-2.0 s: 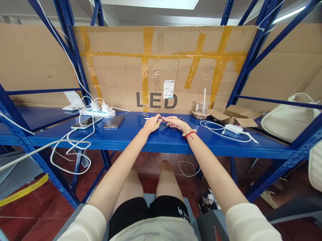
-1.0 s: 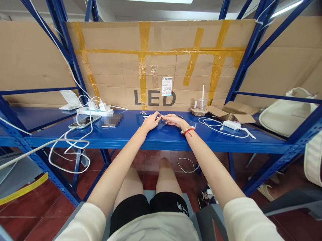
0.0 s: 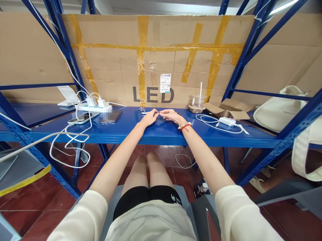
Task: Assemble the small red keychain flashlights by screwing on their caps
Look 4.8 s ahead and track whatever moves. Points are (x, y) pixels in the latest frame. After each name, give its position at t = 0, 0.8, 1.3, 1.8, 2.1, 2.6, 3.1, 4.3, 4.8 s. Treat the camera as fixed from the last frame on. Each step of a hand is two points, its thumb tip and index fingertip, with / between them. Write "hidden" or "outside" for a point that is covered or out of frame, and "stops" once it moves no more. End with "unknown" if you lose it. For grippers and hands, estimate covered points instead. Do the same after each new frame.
red flashlight body: (156, 113) (157, 112) (157, 112) (157, 113) (157, 113) (155, 112) (155, 112) (147, 105) (148, 108)
small metal flashlight cap: hidden hidden hidden hidden hidden hidden hidden (146, 103) (153, 109)
left hand: (158, 113)/(159, 114) (160, 113)/(159, 113) (159, 114)/(160, 111) (160, 115)/(161, 113) (159, 114)/(160, 113) (157, 111)/(158, 112) (158, 112)/(158, 113) (147, 104)/(148, 106) (148, 107)/(149, 108)
right hand: (159, 114)/(158, 113) (158, 113)/(157, 112) (157, 114)/(158, 114) (157, 114)/(160, 117) (158, 111)/(161, 116) (158, 111)/(158, 112) (157, 112)/(158, 113) (145, 104)/(148, 105) (152, 108)/(154, 110)

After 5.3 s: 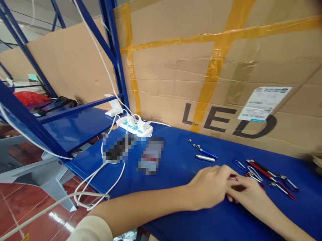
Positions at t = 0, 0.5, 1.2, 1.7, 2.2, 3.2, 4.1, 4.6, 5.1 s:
red flashlight body: (232, 179) (211, 158) outside hidden (259, 184) (224, 178) (228, 185) (229, 189) (224, 186)
small metal flashlight cap: hidden hidden hidden hidden outside (235, 179) (241, 187) (240, 192) (239, 190)
left hand: (231, 180)/(233, 176) (215, 162)/(213, 156) outside unknown
right hand: (216, 187)/(222, 196) outside outside unknown

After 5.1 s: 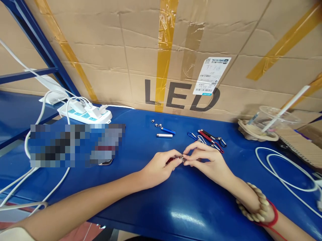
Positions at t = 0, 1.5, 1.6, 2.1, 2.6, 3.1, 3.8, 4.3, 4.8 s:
left hand: (182, 159)/(184, 163) (180, 160)/(182, 160) (180, 160)/(183, 160) (180, 157)/(184, 157) (179, 159)/(184, 160) (178, 162)/(178, 167) (179, 160)/(185, 157) (178, 158)/(183, 155) (176, 155)/(179, 154)
right hand: (186, 160)/(184, 164) (180, 164)/(187, 167) (180, 163)/(187, 166) (185, 159)/(182, 156) (186, 159)/(185, 160) (181, 164)/(187, 168) (181, 161)/(188, 165) (181, 158)/(183, 161) (181, 157)/(182, 158)

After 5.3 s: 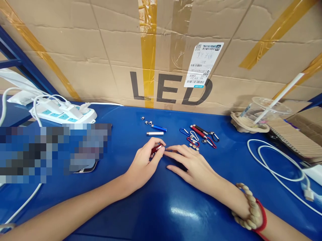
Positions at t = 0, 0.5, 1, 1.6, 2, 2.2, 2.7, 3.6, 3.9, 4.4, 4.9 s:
red flashlight body: (156, 149) (150, 145) (153, 146) (160, 154) (163, 156) (163, 155) (166, 157) (159, 154) (158, 153) hidden hidden
left hand: (163, 148)/(164, 147) (159, 145)/(158, 142) (147, 148)/(156, 148) (171, 157)/(169, 150) (176, 161)/(171, 152) (176, 161)/(171, 152) (173, 159)/(176, 159) (170, 151)/(172, 148) (168, 150)/(172, 150) (164, 145)/(169, 149) (167, 148)/(170, 148)
right hand: (169, 166)/(163, 153) (169, 166)/(164, 151) (170, 164)/(165, 153) (170, 167)/(167, 156) (170, 170)/(166, 162) (169, 171)/(167, 166) (179, 161)/(177, 160) (171, 160)/(171, 154) (172, 160)/(170, 153) (174, 158)/(169, 154) (172, 160)/(174, 154)

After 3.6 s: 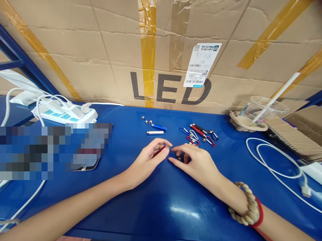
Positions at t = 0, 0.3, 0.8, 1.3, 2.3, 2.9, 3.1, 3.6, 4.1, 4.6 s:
red flashlight body: (159, 151) (158, 150) hidden hidden (159, 154) (153, 148) (150, 145) (157, 149) (157, 153) (162, 153)
small metal flashlight cap: (179, 158) (179, 158) (171, 154) (178, 153) (175, 148) (170, 154) (170, 154) (170, 154) (175, 148) (173, 152)
left hand: (170, 148)/(172, 146) (168, 148)/(172, 147) (164, 143)/(169, 147) (167, 146)/(170, 146) (172, 152)/(169, 152) (164, 143)/(164, 142) (162, 140)/(162, 139) (168, 148)/(167, 145) (169, 149)/(172, 151) (170, 153)/(175, 155)
right hand: (171, 158)/(171, 152) (172, 158)/(170, 151) (174, 155)/(169, 152) (172, 158)/(174, 152) (178, 151)/(175, 147) (180, 146)/(177, 144) (173, 155)/(170, 146) (174, 156)/(169, 154) (175, 153)/(176, 150) (177, 152)/(171, 151)

